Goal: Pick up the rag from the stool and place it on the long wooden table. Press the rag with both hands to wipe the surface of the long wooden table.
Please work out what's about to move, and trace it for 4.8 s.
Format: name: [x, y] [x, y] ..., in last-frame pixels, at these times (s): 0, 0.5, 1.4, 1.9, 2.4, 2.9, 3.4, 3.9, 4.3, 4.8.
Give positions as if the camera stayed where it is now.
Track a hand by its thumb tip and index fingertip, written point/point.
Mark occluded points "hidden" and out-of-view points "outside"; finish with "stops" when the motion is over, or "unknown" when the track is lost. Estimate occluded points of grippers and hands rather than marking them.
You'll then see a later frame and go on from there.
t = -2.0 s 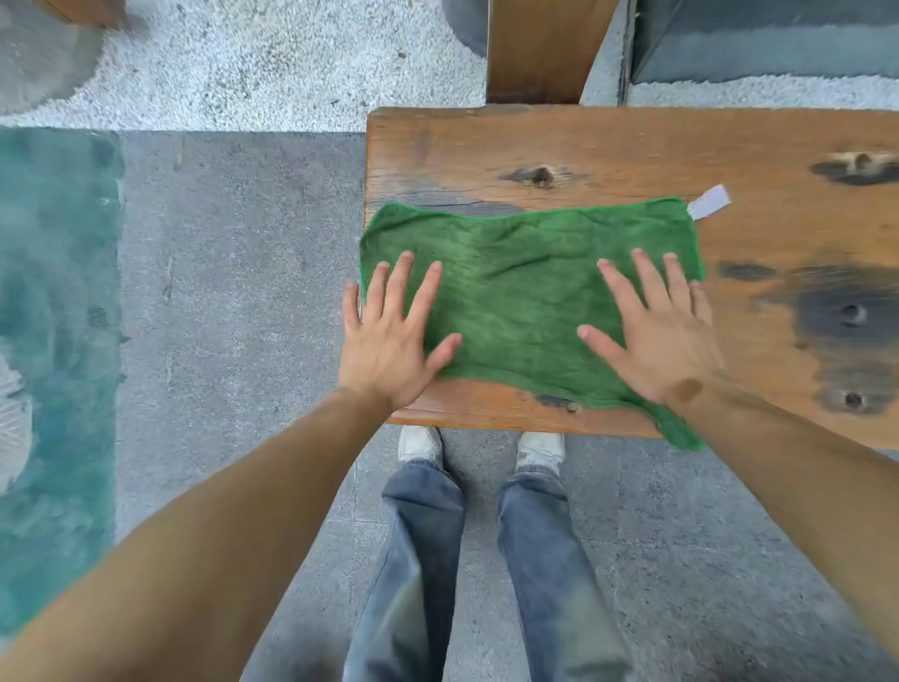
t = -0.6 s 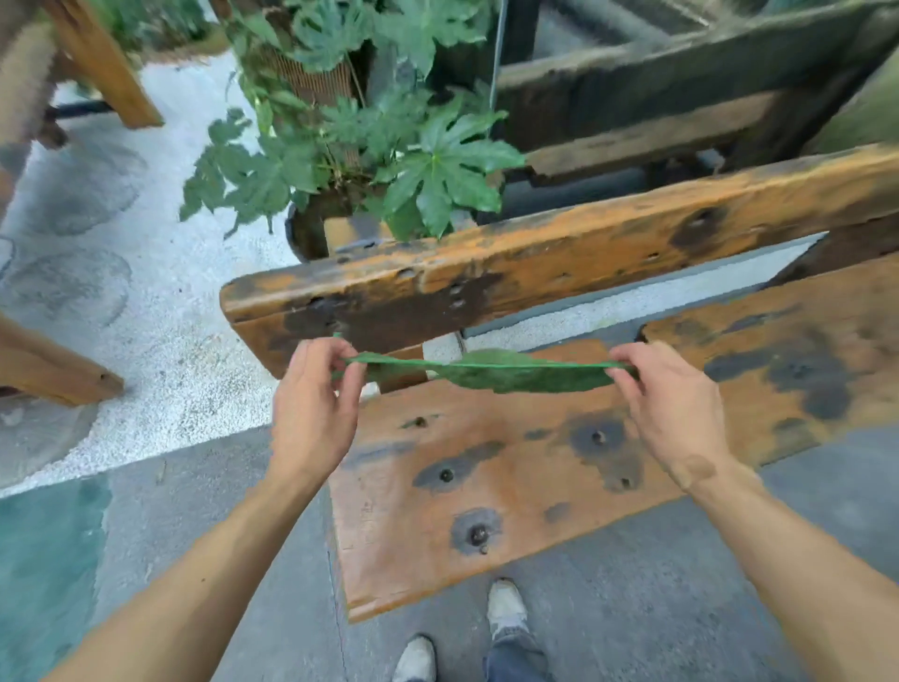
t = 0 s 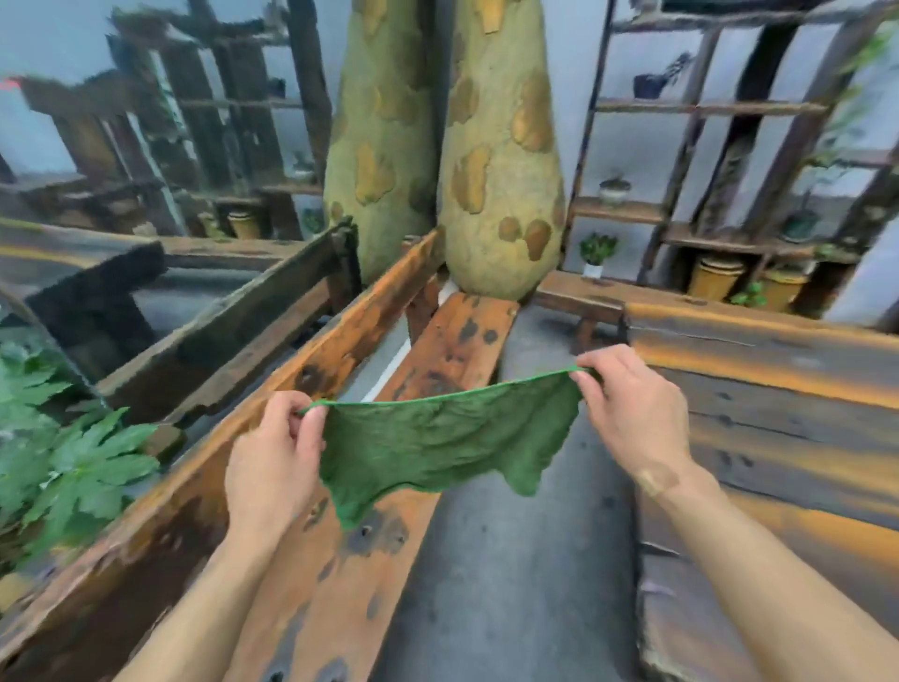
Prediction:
green rag: [447, 439] outside [862, 474] [845, 581] [856, 622] [816, 629] [810, 669] [775, 552] [756, 475] [735, 402]
left hand: [319, 409]/[314, 410] [768, 475]/[762, 475] [731, 405]/[723, 409] [721, 619]/[709, 610] [796, 626]/[749, 589] [778, 629]/[736, 573] [767, 650]/[720, 596] [742, 523]/[712, 483] [727, 451]/[700, 422] [711, 383]/[688, 363]
right hand: [577, 368]/[581, 366] outside outside outside outside [865, 636]/[878, 601] [868, 668]/[885, 633] [822, 537]/[839, 516] [794, 459]/[809, 442] [767, 389]/[780, 376]

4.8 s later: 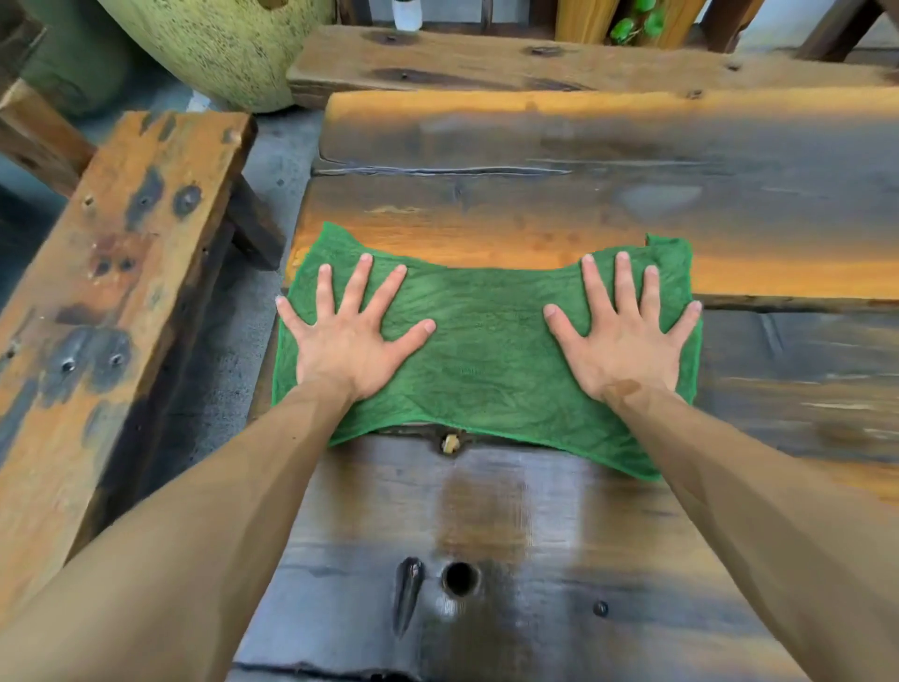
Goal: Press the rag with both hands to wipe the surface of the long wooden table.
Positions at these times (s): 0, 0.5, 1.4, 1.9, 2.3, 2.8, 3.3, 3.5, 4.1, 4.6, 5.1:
green rag: [487, 352] [477, 194] [497, 170] [499, 295] [501, 478] outside outside outside outside outside [676, 438]
left hand: [430, 322]/[398, 265] [428, 168]/[400, 135] [448, 160]/[425, 126] [443, 304]/[412, 251] [424, 508]/[384, 426] outside outside outside outside [583, 668]/[529, 561] [602, 399]/[559, 333]
right hand: [553, 308]/[590, 259] [522, 151]/[553, 119] [544, 152]/[569, 121] [562, 302]/[593, 250] [575, 490]/[609, 412] outside outside outside outside [786, 662]/[825, 568] [754, 384]/[782, 325]

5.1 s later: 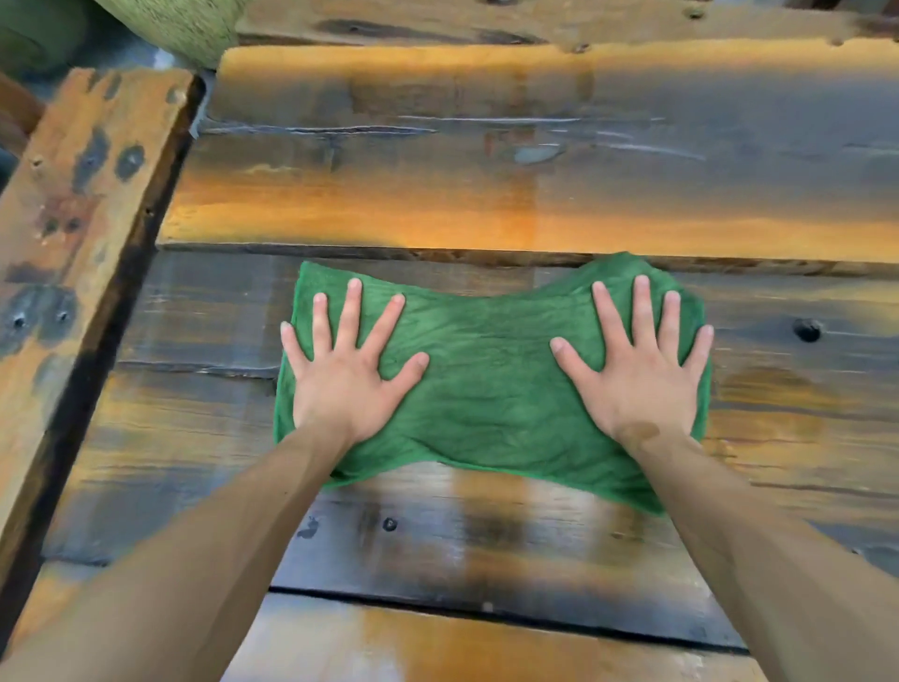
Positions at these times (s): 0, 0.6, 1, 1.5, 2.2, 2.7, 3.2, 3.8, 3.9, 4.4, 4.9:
green rag: [492, 382] [514, 188] [529, 84] [553, 93] [574, 295] [564, 575] outside outside outside outside [682, 391]
left hand: [422, 346]/[394, 287] [460, 160]/[433, 120] [478, 68]/[451, 33] [517, 83]/[477, 48] [553, 309]/[514, 244] [527, 618]/[481, 522] outside outside outside [616, 670]/[540, 579] [627, 343]/[568, 283]
right hand: [560, 334]/[604, 280] [569, 143]/[608, 108] [577, 59]/[615, 32] [590, 75]/[626, 47] [607, 309]/[638, 253] [608, 617]/[646, 532] outside outside outside outside/[875, 623] [758, 335]/[808, 282]

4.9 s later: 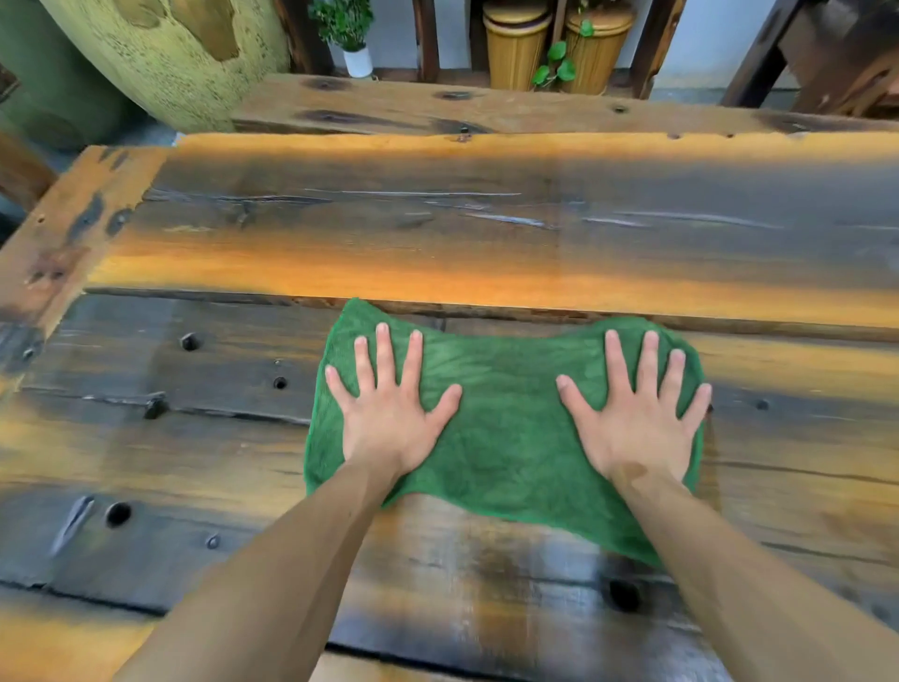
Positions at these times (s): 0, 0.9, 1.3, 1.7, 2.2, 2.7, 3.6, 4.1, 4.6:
green rag: [506, 429] [518, 220] [518, 184] [525, 161] [546, 170] [568, 247] outside outside outside
left hand: [454, 383]/[412, 329] [469, 186]/[454, 152] [458, 139]/[449, 119] [459, 116]/[439, 122] [496, 138]/[477, 145] [533, 247]/[518, 207] outside outside outside
right hand: [567, 378]/[619, 333] [560, 181]/[594, 157] [565, 147]/[593, 125] [582, 131]/[605, 115] [601, 144]/[625, 123] [619, 249]/[651, 213] outside outside outside

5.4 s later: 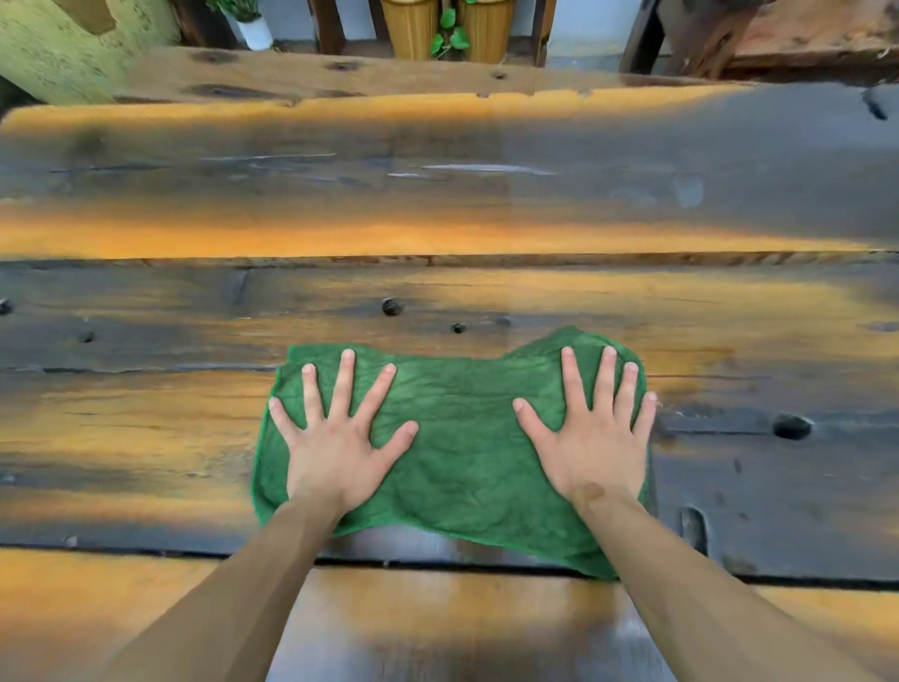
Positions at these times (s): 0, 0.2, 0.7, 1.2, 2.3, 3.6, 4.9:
green rag: [457, 447] [461, 367] [476, 211] [499, 127] [485, 409] outside [654, 410]
left hand: [410, 424]/[385, 365] [419, 348]/[396, 296] [445, 184]/[428, 150] [467, 109]/[449, 86] [434, 448]/[409, 402] outside [613, 382]/[576, 330]
right hand: [525, 401]/[576, 349] [523, 320]/[570, 275] [524, 161]/[561, 135] [537, 100]/[574, 82] [550, 425]/[593, 376] outside [725, 344]/[772, 296]

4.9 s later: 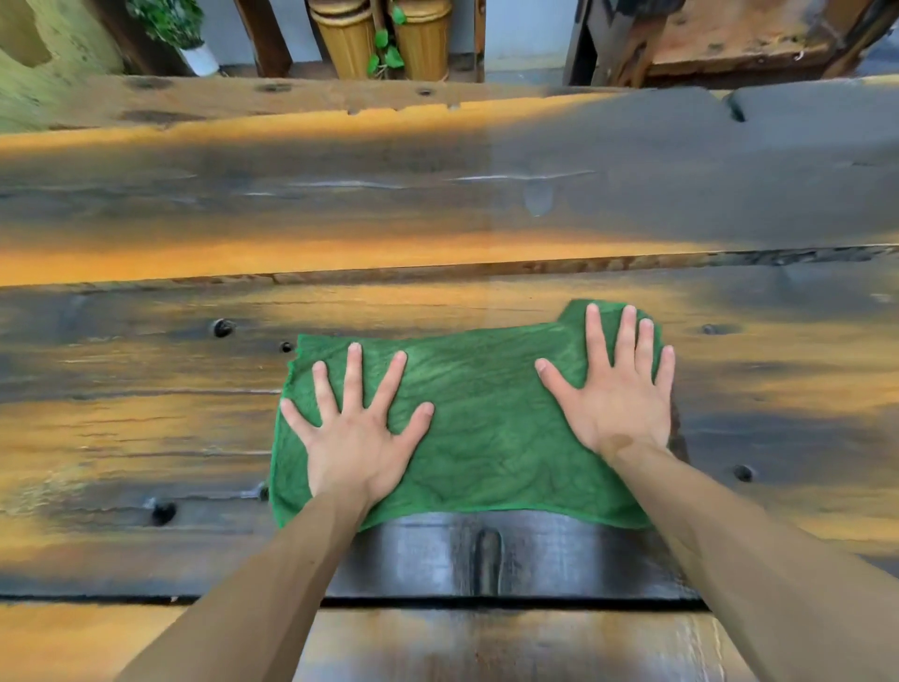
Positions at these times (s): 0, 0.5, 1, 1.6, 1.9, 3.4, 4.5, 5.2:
green rag: [475, 422] [486, 233] [512, 121] [507, 182] [515, 285] outside [693, 486] [629, 210]
left hand: [428, 396]/[398, 343] [451, 205]/[430, 172] [475, 104]/[455, 98] [506, 177]/[498, 149] [513, 287]/[507, 253] outside [660, 459]/[625, 396] [610, 168]/[582, 141]
right hand: [545, 352]/[598, 301] [540, 182]/[589, 149] [555, 91]/[601, 61] [523, 165]/[524, 137] [536, 269]/[543, 237] outside [748, 429]/[772, 373] [681, 164]/[703, 134]

